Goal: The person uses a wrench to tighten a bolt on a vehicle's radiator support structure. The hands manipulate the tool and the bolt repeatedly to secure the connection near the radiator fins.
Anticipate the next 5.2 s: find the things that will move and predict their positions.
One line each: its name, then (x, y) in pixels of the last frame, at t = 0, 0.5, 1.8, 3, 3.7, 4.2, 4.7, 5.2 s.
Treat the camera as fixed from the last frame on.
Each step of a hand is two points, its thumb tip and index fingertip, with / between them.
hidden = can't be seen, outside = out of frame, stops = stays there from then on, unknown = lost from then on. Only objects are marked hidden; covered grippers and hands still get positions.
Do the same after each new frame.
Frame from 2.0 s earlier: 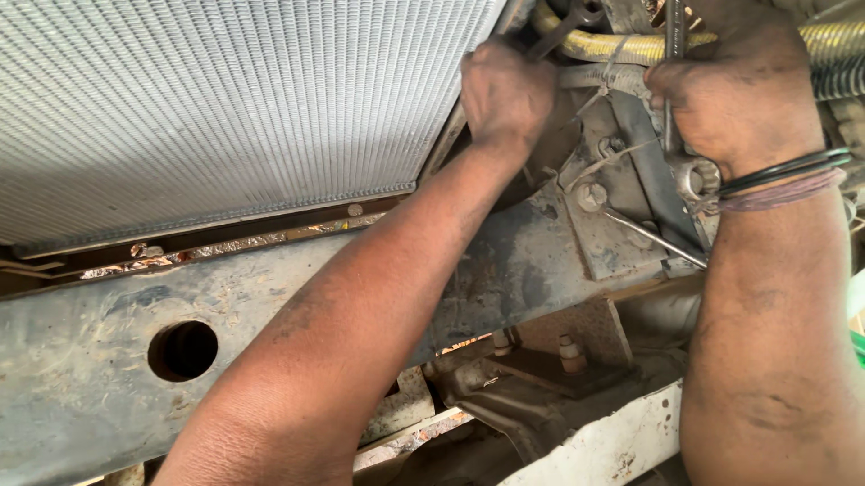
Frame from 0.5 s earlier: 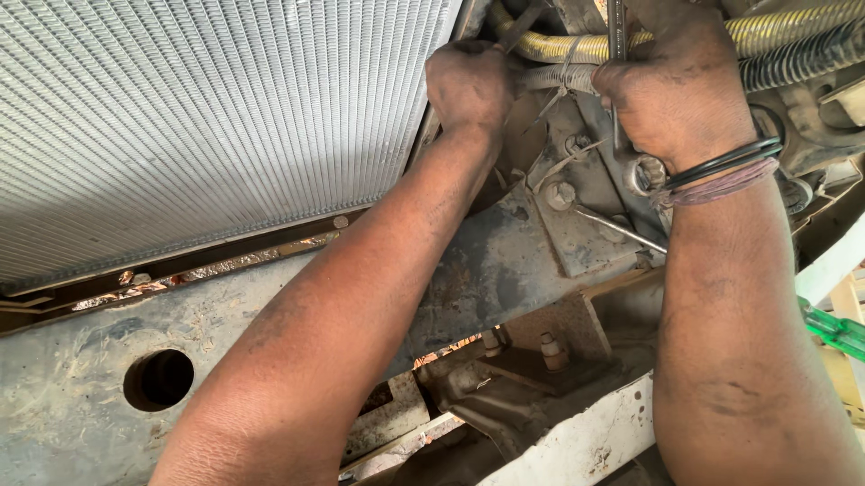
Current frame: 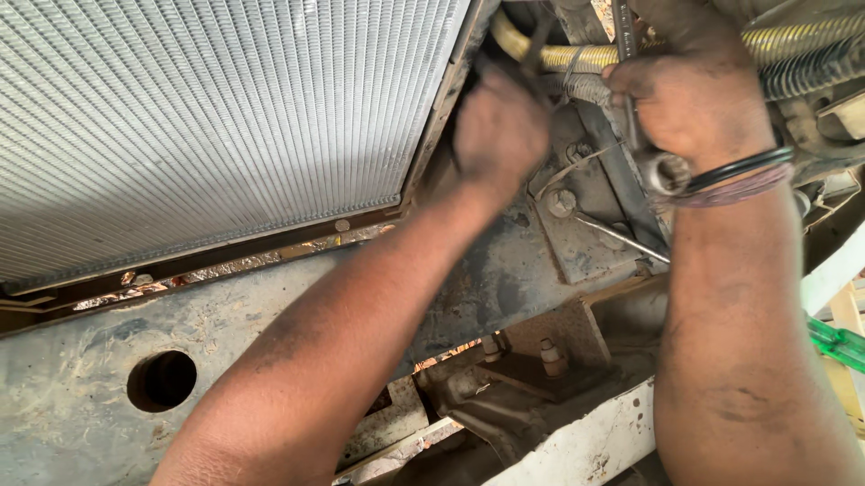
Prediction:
large ring spanner: (627, 54) (578, 20) (633, 59) (632, 56) (624, 57) (625, 56) (619, 51) (614, 47)
small dark wrench: (535, 49) hidden (515, 33) (531, 38) (538, 43) (534, 38) (532, 39) (540, 46)
left hand: (535, 82)/(517, 103) (612, 150)/(578, 84) (496, 46)/(486, 52) (511, 56)/(498, 58) (532, 59)/(523, 72) (520, 60)/(511, 60) (517, 67)/(517, 71) (534, 84)/(522, 70)
right hand: (606, 72)/(610, 5) (553, 32)/(557, 26) (615, 83)/(627, 32) (619, 77)/(630, 33) (606, 78)/(625, 26) (603, 73)/(612, 29) (597, 65)/(612, 48) (593, 58)/(593, 21)

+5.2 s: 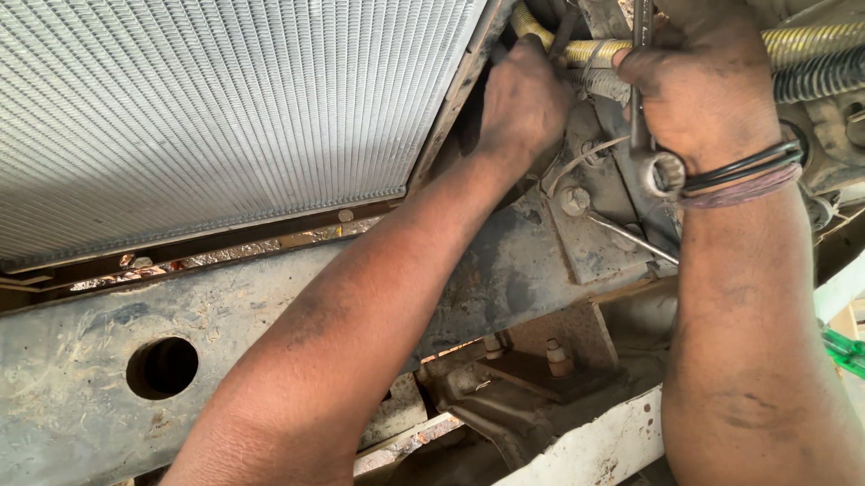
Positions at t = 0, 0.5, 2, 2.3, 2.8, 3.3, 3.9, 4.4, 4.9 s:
large ring spanner: (641, 46) (647, 30) (688, 56) (682, 51) (687, 5) (669, 59) (586, 8) (566, 14) (683, 36)
small dark wrench: (560, 43) (564, 61) (551, 45) (552, 45) (550, 50) (547, 50) hidden hidden (551, 49)
left hand: (551, 81)/(539, 67) (572, 88)/(557, 89) (551, 75)/(548, 36) (550, 69)/(549, 30) (551, 70)/(550, 32) (541, 77)/(546, 44) (527, 76)/(530, 77) (545, 136)/(541, 123) (541, 86)/(531, 74)
right hand: (618, 57)/(621, 19) (630, 34)/(623, 38) (664, 83)/outside (657, 92)/(678, 31) (697, 96)/(697, 81) (649, 116)/(650, 69) (535, 41)/(524, 50) (503, 36)/(490, 52) (646, 65)/(668, 62)

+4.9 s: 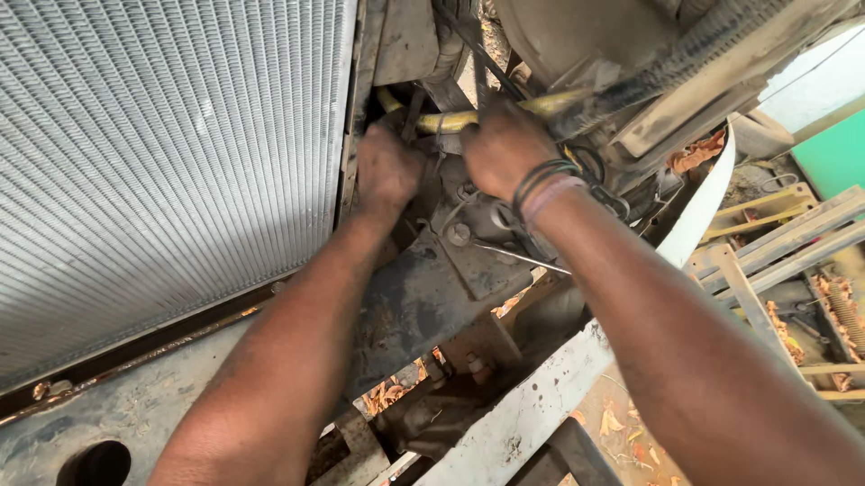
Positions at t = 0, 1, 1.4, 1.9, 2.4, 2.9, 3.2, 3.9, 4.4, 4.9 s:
large ring spanner: (482, 103) (487, 65) (468, 109) (415, 93) (481, 98) (488, 78) (487, 65) (482, 103) (422, 102) (429, 92)
left hand: (411, 146)/(402, 138) (403, 136)/(395, 114) (391, 148)/(385, 125) (440, 184)/(433, 158) (411, 149)/(402, 118) (400, 144)/(396, 120) (399, 140)/(394, 112) (405, 135)/(399, 115) (443, 163)/(434, 154) (429, 156)/(417, 133)
right hand: (463, 125)/(482, 119) (524, 127)/(525, 116) (463, 139)/(469, 120) (379, 100)/(375, 118) (471, 124)/(489, 121) (507, 139)/(509, 127) (518, 131)/(518, 117) (505, 143)/(504, 131) (381, 117)/(388, 131) (401, 103)/(407, 108)

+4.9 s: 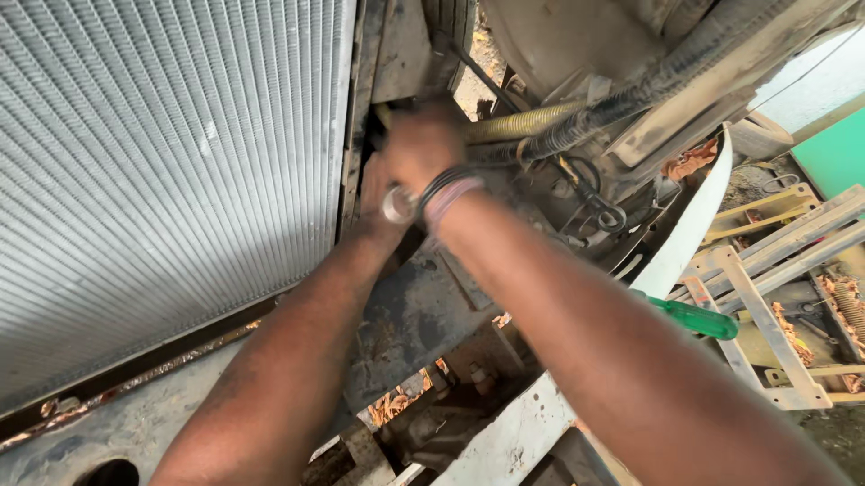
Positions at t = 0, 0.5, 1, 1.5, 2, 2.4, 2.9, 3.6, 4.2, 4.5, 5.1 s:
large ring spanner: (424, 108) (470, 100) (482, 75) (484, 80) (441, 110) (431, 108) (470, 90) (478, 74) (422, 110) (433, 99) (476, 81)
small dark wrench: (398, 136) (397, 137) (397, 137) (399, 136) (415, 142) (406, 140) (393, 137) stops
left hand: (427, 169)/(413, 146) (404, 161)/(395, 138) (400, 156)/(396, 133) (397, 165)/(384, 153) (433, 170)/(420, 159) (441, 170)/(429, 153) (398, 166)/(391, 141) (402, 162)/(398, 136) (441, 181)/(424, 156) (429, 175)/(415, 164) (395, 162)/(385, 141)
right hand: (398, 120)/(403, 123) (491, 158)/(494, 154) (500, 122)/(507, 107) (505, 142)/(508, 133) (416, 131)/(409, 135) (411, 144)/(421, 137) (484, 141)/(489, 136) (510, 130)/(516, 120) (400, 124)/(404, 135) (417, 132)/(419, 131) (483, 125)/(489, 114)

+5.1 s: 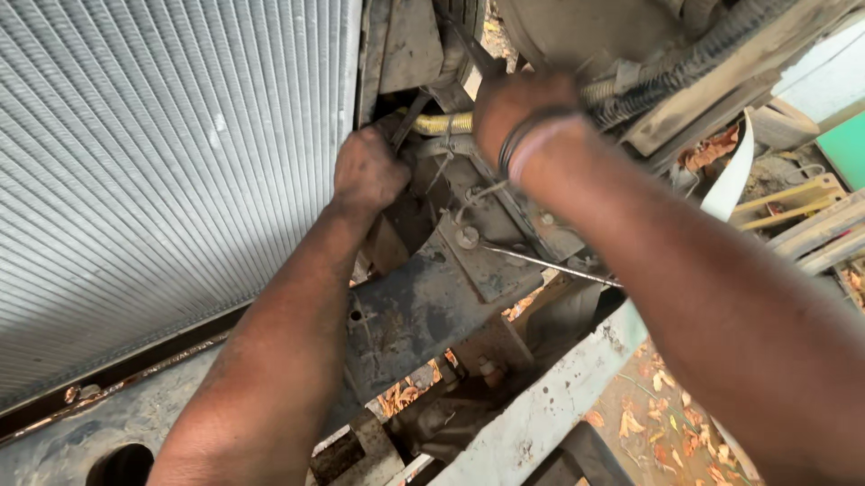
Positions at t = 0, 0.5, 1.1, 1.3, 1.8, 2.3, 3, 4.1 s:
large ring spanner: (489, 73) (489, 69) (496, 67) (487, 69) (489, 71) (493, 107) (452, 105) (483, 98)
left hand: (407, 156)/(397, 134) (407, 160)/(399, 140) (401, 148)/(403, 122) (399, 168)/(399, 139) (401, 156)/(404, 127) (402, 153)/(402, 124) (447, 159)/(427, 137) (411, 149)/(399, 131)
right hand: (496, 118)/(502, 107) (525, 124)/(526, 111) (530, 124)/(532, 116) (511, 128)/(513, 123) (523, 118)/(522, 110) (514, 136)/(514, 121) (439, 137)/(435, 126) (506, 151)/(507, 139)

